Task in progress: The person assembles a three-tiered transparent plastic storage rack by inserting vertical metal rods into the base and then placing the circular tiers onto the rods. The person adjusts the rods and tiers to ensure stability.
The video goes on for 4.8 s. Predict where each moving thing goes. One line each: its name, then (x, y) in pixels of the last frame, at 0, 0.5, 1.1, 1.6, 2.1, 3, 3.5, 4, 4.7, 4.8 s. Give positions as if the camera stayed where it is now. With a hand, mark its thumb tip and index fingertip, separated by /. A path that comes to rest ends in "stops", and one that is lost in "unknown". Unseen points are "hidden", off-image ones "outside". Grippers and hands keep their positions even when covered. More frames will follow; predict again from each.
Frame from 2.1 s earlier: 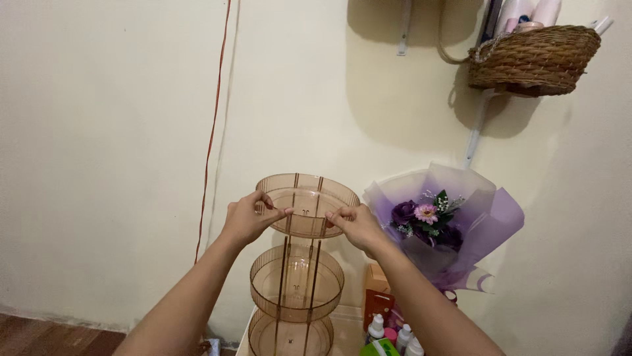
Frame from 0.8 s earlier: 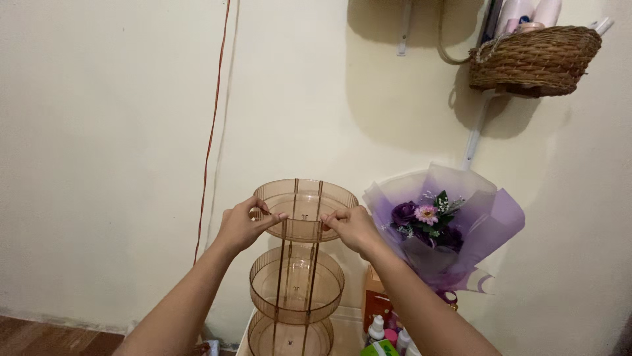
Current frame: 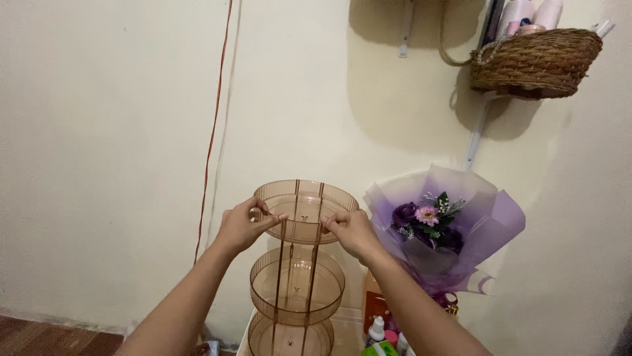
left hand: (285, 219)/(265, 218) (284, 218)/(265, 218) (282, 215)/(279, 245) (283, 217)/(277, 245) (282, 218)/(275, 245) (305, 251)/(296, 228) (273, 244)/(259, 232) (266, 219)/(250, 221) (276, 238)/(288, 221) (288, 237)/(300, 219)
right hand: (322, 221)/(325, 230) (314, 224)/(325, 232) (312, 225)/(325, 232) (313, 227)/(328, 233) (311, 225)/(324, 230) (310, 225)/(325, 231) (309, 227)/(325, 231) (318, 228)/(328, 233) (334, 231)/(340, 210) (318, 254)/(316, 222)

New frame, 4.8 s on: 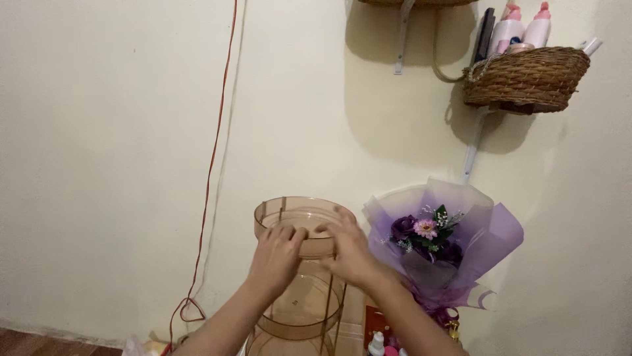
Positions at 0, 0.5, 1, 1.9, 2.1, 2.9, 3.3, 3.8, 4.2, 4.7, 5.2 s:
left hand: (291, 249)/(303, 231) (269, 241)/(275, 224) (260, 254)/(254, 228) (281, 261)/(278, 220) (280, 258)/(277, 221) (307, 262)/(294, 217) (315, 268)/(306, 227) (300, 262)/(288, 219) (267, 255)/(279, 225) (288, 259)/(299, 226) (291, 253)/(313, 228)
right hand: (321, 266)/(319, 234) (345, 260)/(342, 222) (310, 259)/(306, 230) (329, 256)/(323, 231) (325, 254)/(322, 230) (323, 255)/(319, 231) (325, 257)/(318, 231) (325, 257)/(319, 233) (326, 254)/(320, 233) (315, 260)/(323, 227) (315, 263)/(329, 260)

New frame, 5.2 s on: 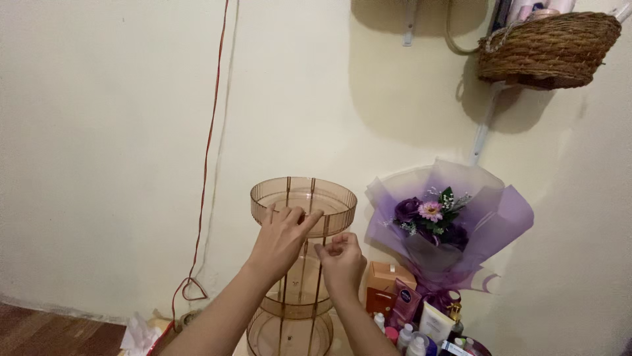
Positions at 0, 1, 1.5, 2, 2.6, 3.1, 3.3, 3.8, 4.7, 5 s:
left hand: (294, 236)/(316, 210) (299, 237)/(316, 211) (275, 233)/(291, 210) (272, 232)/(289, 210) (277, 237)/(289, 212) (276, 238)/(289, 213) (276, 235)/(289, 212) (274, 237)/(291, 212) stops
right hand: (318, 246)/(332, 244) (321, 248)/(328, 248) (322, 248)/(330, 254) (321, 252)/(329, 254) (323, 253)/(329, 253) (321, 252)/(330, 256) (323, 253)/(328, 258) (319, 254)/(331, 255) (323, 251)/(329, 250) (315, 260)/(325, 256)

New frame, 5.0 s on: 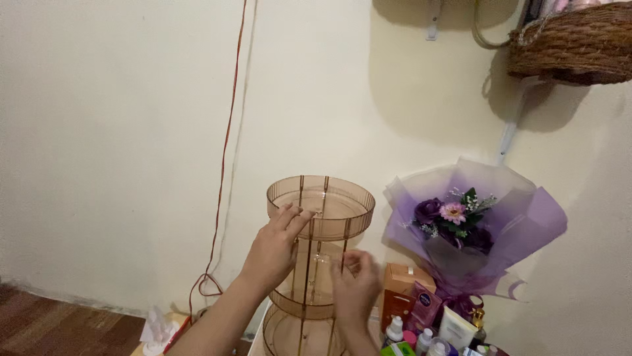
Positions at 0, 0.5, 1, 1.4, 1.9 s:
left hand: (289, 238)/(309, 210) (288, 239)/(309, 211) (286, 244)/(307, 214) (281, 244)/(304, 213) (275, 241)/(296, 210)
right hand: (335, 264)/(345, 260) (306, 262)/(312, 264) (336, 265)/(347, 267) (338, 264)/(344, 263) (351, 260)/(354, 253)

